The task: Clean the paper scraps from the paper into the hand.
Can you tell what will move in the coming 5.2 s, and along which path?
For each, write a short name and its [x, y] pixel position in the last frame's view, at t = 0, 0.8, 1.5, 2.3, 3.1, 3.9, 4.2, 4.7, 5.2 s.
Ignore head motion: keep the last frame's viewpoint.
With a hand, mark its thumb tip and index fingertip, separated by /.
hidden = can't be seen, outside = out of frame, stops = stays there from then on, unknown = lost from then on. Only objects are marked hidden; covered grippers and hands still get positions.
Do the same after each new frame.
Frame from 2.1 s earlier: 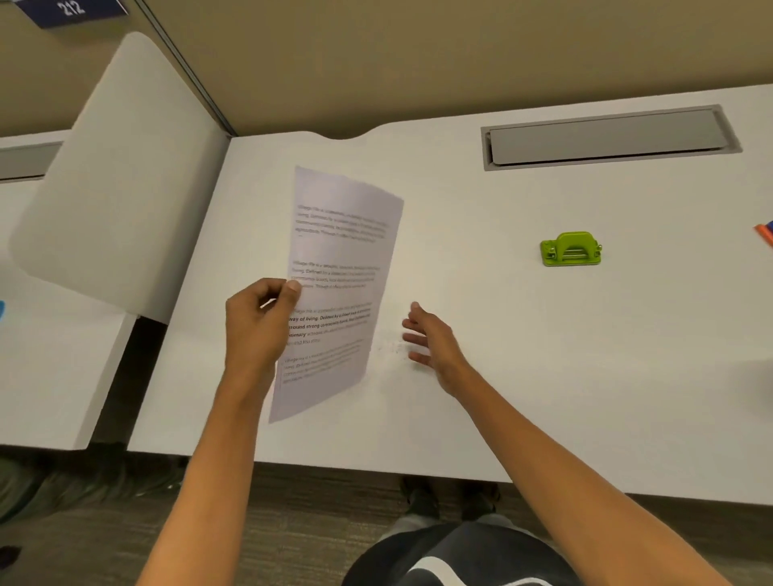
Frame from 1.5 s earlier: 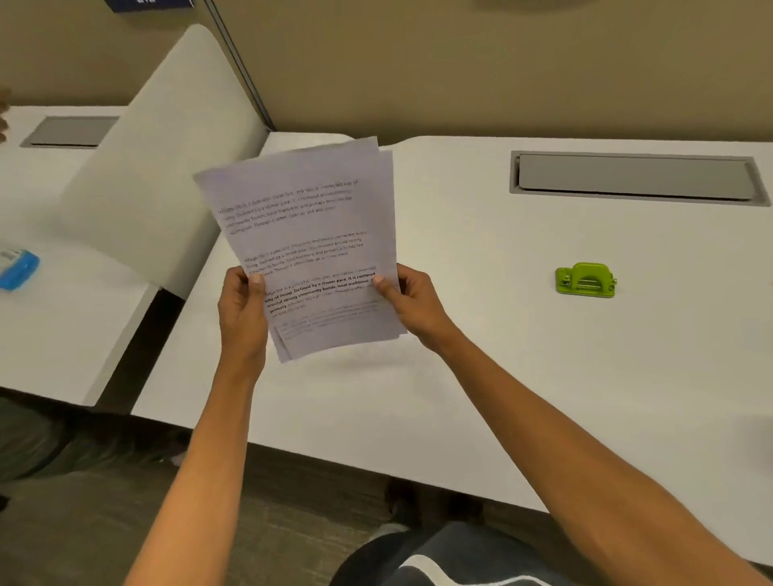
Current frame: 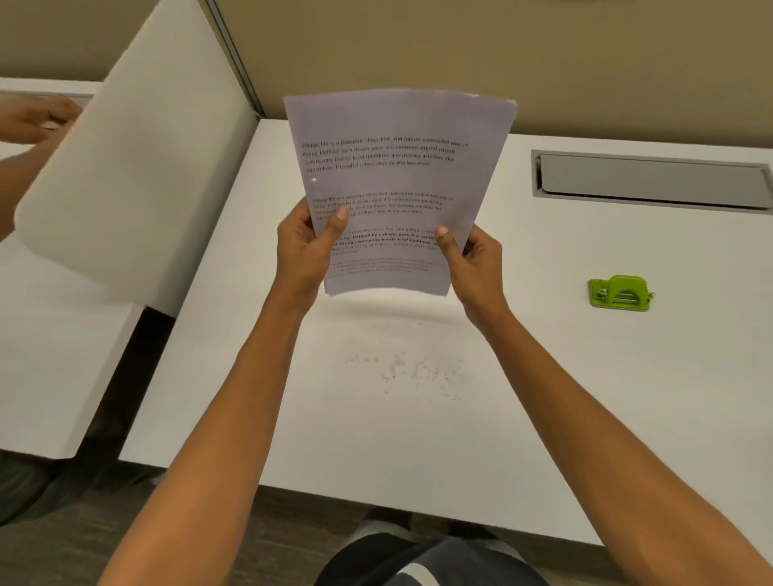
stack of printed paper sheets: [393, 199] [320, 208] [326, 252] [323, 259] [354, 309] [357, 317] stops
bunch of small white paper scraps: [412, 372] [412, 372] [412, 372] [412, 372] [460, 372] [494, 392] hidden hidden hidden
left hand: [344, 211]/[342, 197] [285, 246]/[285, 233] [292, 282]/[295, 272] [295, 287]/[297, 276] [316, 327]/[321, 317] [312, 330]/[292, 325] [322, 328]/[305, 317] [415, 358]/[418, 372] [410, 383]/[347, 375]
right hand: [442, 228]/[434, 223] [390, 258]/[382, 268] [307, 399]/[341, 357] [342, 337]/[381, 304] [390, 407]/[425, 369] [430, 364]/[457, 336] [495, 364]/[511, 339] [493, 359]/[470, 346] [491, 372]/[480, 342]

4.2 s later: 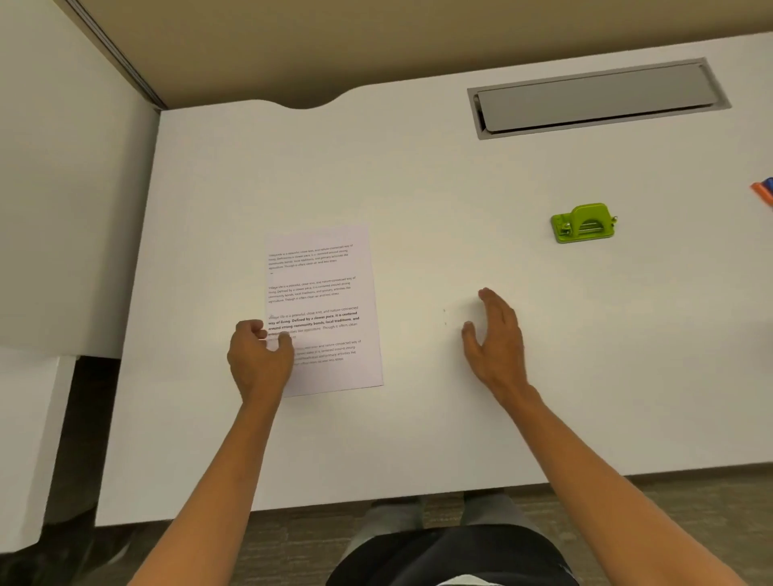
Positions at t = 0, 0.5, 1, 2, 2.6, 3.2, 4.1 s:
left hand: [283, 332]/[261, 325] [390, 342]/[396, 355] [391, 367]/[322, 375] [242, 289]/[250, 301] [302, 407]/[254, 368] [295, 393]/[254, 364] [392, 404]/[444, 391]
right hand: [473, 327]/[484, 297] [471, 321]/[445, 313] [471, 336]/[454, 307] [387, 283]/[383, 271] [395, 323]/[395, 315] [408, 341]/[402, 314] [475, 325]/[463, 301]

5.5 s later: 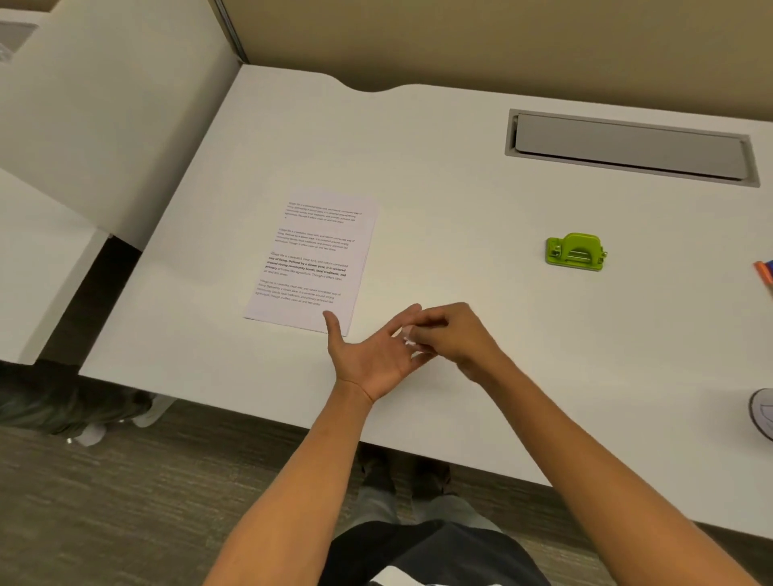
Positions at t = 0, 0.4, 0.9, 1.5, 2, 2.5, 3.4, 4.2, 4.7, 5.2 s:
bunch of small white paper scraps: [409, 341] [397, 351] [398, 352] [353, 336] [332, 338] [337, 342] [342, 338] [367, 347] [395, 326] [403, 319]
left hand: [340, 303]/[426, 313] [364, 294]/[436, 310] [387, 304]/[433, 313] [338, 286]/[398, 297] [307, 286]/[378, 293] [317, 292]/[374, 295] [314, 289]/[384, 294] [336, 295]/[412, 303] [372, 277]/[437, 285] [381, 278]/[442, 281]
right hand: [410, 334]/[403, 327] [416, 338]/[394, 333] [420, 343]/[399, 340] [472, 356]/[474, 341] [458, 305]/[443, 297] [446, 346]/[437, 315] [419, 350]/[420, 326] [452, 321]/[467, 316] [416, 307]/[409, 297] [420, 308]/[409, 300]

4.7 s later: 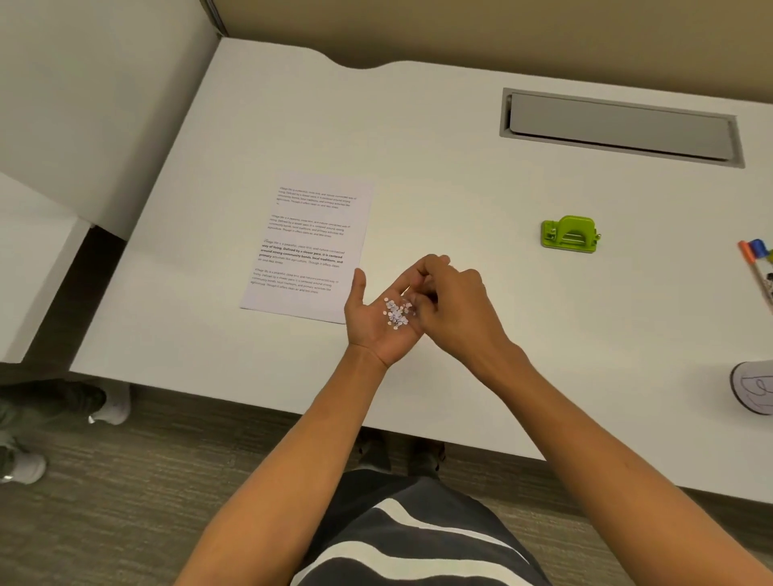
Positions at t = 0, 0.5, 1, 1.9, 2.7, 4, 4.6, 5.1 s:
bunch of small white paper scraps: [397, 313] [406, 307] [411, 307] [354, 297] [336, 296] [357, 336] [395, 330] [351, 332]
left hand: [374, 265]/[439, 272] [384, 265]/[445, 268] [393, 258]/[446, 267] [320, 252]/[391, 248] [305, 251]/[358, 241] [333, 289]/[392, 295] [382, 283]/[434, 287] [343, 293]/[375, 290]
right hand: [422, 294]/[414, 284] [425, 295]/[415, 287] [420, 294]/[411, 279] [433, 331]/[425, 322] [455, 315]/[452, 304] [430, 316]/[435, 316] [403, 321]/[407, 306] [462, 348]/[462, 339]

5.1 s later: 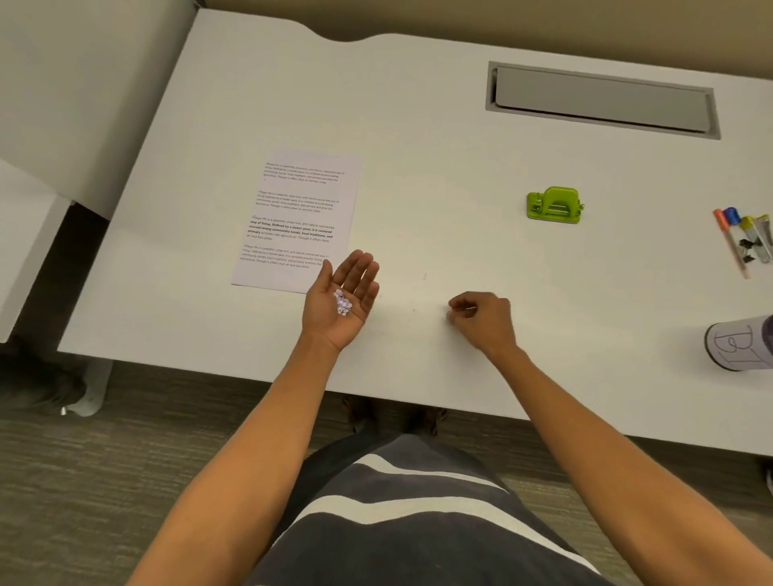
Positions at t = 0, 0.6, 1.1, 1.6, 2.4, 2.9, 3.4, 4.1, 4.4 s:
bunch of small white paper scraps: [343, 302] [312, 311] [317, 304] [338, 305] [388, 291] [421, 288] [372, 270] [313, 264] [314, 267]
left hand: [334, 264]/[365, 260] [304, 273]/[336, 263] [307, 266]/[340, 257] [329, 265]/[367, 267] [377, 249]/[414, 248] [409, 256]/[441, 245] [362, 236]/[394, 224] [298, 224]/[333, 217] [301, 226]/[335, 221]
right hand: [452, 317]/[452, 308] [452, 277]/[439, 266] [420, 303]/[426, 288] [416, 293]/[413, 298] [412, 257]/[410, 273] [434, 271]/[426, 263] [461, 258]/[460, 258] [362, 323]/[372, 294] [397, 320]/[415, 287]

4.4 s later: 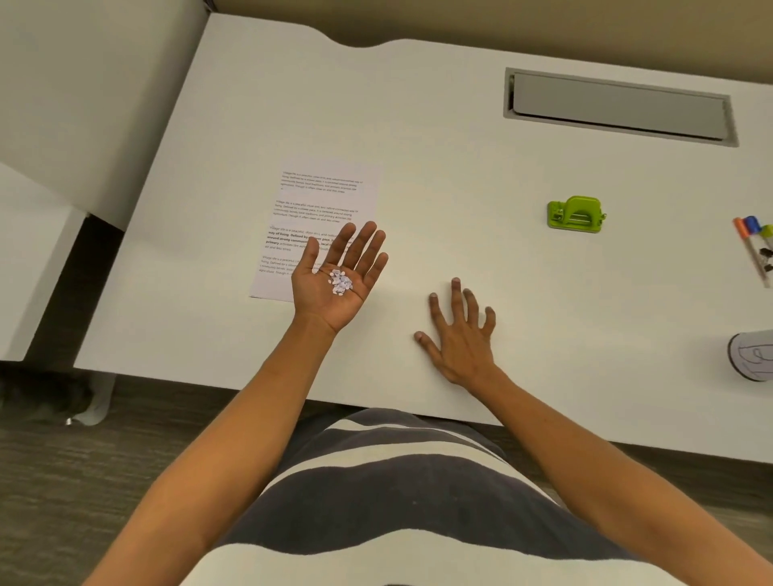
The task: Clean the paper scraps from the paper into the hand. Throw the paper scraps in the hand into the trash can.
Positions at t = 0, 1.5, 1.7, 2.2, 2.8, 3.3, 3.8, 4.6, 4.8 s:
bunch of small white paper scraps: [341, 282] [364, 284] [365, 284] [392, 274] [395, 266] [341, 270] [341, 274] [421, 290] [504, 293]
left hand: [327, 240]/[362, 235] [348, 242]/[388, 235] [351, 240]/[393, 235] [377, 228]/[426, 234] [385, 218]/[435, 221] [332, 228]/[375, 221] [333, 232]/[373, 224] [435, 274]/[454, 241] [524, 249]/[545, 238]
right hand: [420, 332]/[436, 298] [447, 303]/[445, 308] [447, 296]/[447, 303] [413, 257]/[414, 271] [428, 233]/[430, 229] [481, 304]/[479, 305] [481, 308]/[476, 312] [617, 298]/[565, 289] [623, 277]/[549, 270]

